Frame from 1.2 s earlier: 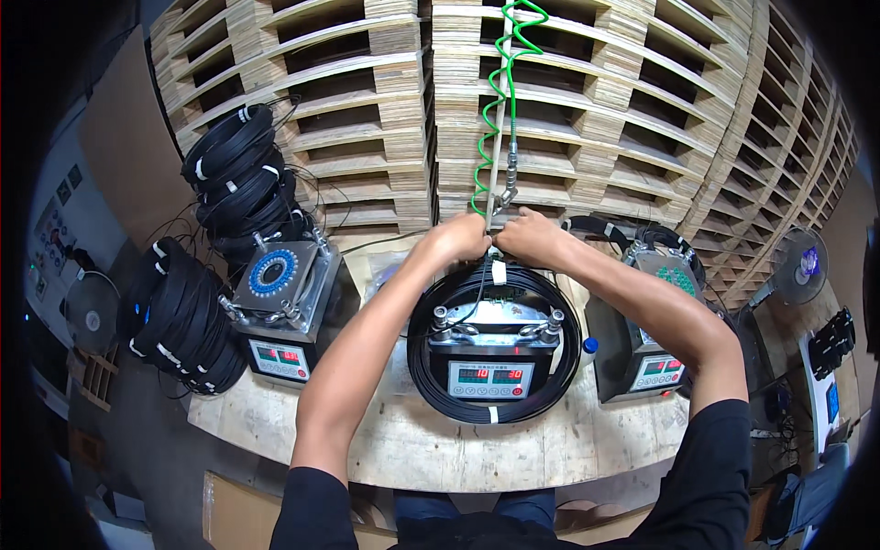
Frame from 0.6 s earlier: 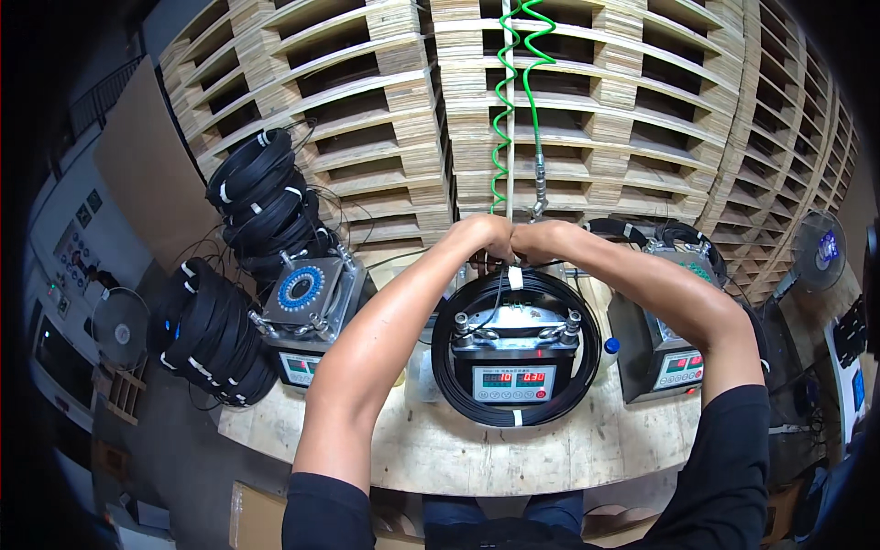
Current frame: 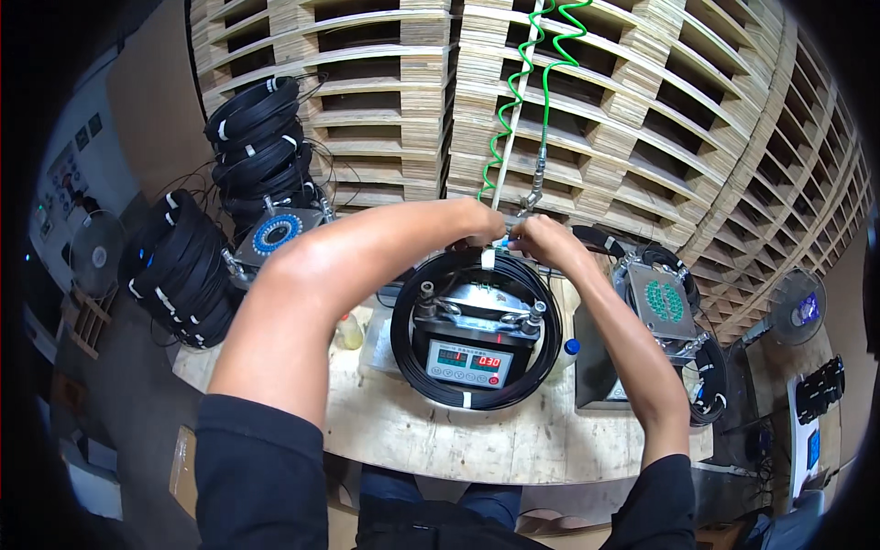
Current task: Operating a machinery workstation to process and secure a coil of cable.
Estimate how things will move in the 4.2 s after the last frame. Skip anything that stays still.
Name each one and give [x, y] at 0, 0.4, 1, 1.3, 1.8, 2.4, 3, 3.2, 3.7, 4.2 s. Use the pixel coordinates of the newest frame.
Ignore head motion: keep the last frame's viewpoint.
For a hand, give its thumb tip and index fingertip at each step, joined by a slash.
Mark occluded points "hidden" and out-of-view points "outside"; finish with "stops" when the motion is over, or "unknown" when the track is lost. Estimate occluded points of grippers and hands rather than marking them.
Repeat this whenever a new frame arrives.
left hand: [476, 245]/[478, 240] [495, 215]/[486, 212] [509, 228]/[506, 223] [508, 232]/[506, 231] [507, 233]/[500, 239] [508, 240]/[499, 239] [485, 238]/[492, 233] [489, 244]/[496, 238] [489, 276]/[502, 249] [500, 266]/[506, 244]
right hand: [512, 248]/[513, 241] [496, 235]/[496, 235] [502, 234]/[503, 214] [512, 238]/[513, 227] [516, 232]/[518, 224] [513, 239]/[519, 233] [533, 243]/[516, 234] [519, 240]/[505, 230] [512, 246]/[506, 242] [519, 277]/[508, 248]

